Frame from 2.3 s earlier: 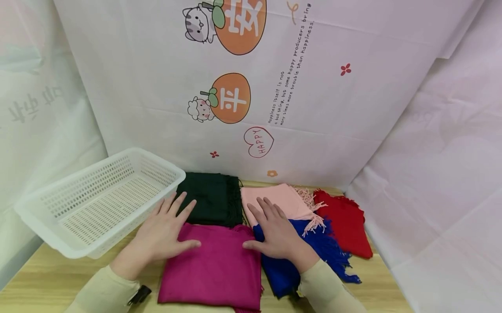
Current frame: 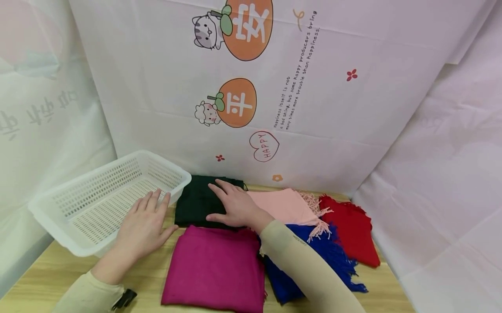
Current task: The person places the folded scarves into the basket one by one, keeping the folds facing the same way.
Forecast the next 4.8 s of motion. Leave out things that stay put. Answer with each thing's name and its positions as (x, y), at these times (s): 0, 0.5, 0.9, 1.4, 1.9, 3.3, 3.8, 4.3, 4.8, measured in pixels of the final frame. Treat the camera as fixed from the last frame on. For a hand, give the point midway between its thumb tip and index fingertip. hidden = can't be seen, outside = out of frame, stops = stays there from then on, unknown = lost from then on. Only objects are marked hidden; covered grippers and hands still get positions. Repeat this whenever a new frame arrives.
left hand: (177, 210) (172, 208) (170, 209) (165, 209) (164, 210) (154, 217) stops

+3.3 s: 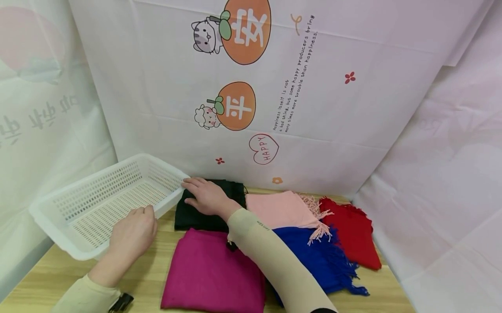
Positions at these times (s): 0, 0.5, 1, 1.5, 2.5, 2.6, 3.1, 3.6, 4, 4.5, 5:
white plastic basket: (115, 207) (115, 207) (116, 207) (116, 207) (118, 206) (118, 206) (121, 204) (122, 203) (123, 201) (125, 199) (127, 198)
left hand: (154, 219) (153, 221) (155, 220) (154, 221) (152, 224) (152, 223) (150, 224) (148, 224) (146, 225) (142, 225) (138, 223)
right hand: (188, 193) (188, 193) (188, 194) (187, 196) (187, 201) (187, 202) (187, 205) (186, 207) (185, 209) (183, 212) (180, 215)

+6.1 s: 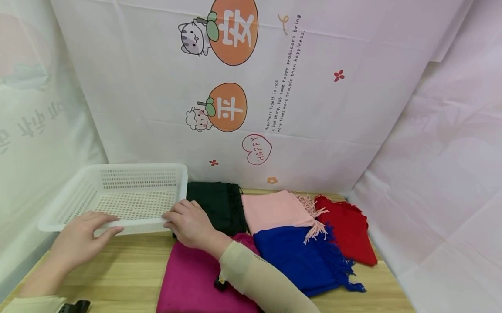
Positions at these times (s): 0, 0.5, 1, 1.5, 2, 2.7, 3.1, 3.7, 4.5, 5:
left hand: (125, 225) (123, 227) (123, 225) (122, 227) (120, 225) (115, 224) (113, 222) (114, 221) (138, 221) (156, 222)
right hand: (169, 221) (168, 222) (168, 222) (169, 222) (167, 224) (162, 228) (161, 229) (163, 230) (174, 235) (183, 236)

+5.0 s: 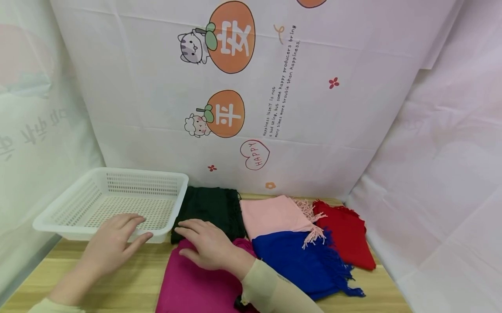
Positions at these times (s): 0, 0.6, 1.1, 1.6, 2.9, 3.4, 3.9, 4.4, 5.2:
left hand: (155, 227) (171, 222) (186, 222) (194, 227) (205, 247) (203, 253) (201, 256) (197, 257) (194, 254)
right hand: (182, 240) (194, 239) (204, 239) (214, 239) (220, 247) (222, 254) (225, 256) (229, 257) (232, 258)

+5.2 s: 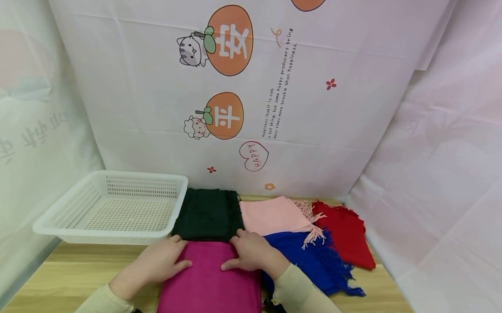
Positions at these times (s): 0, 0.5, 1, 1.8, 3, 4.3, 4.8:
left hand: (195, 255) (191, 258) (189, 260) (190, 263) (196, 265) (199, 267) (197, 269)
right hand: (232, 259) (233, 259) (233, 260) (233, 263) (229, 270) stops

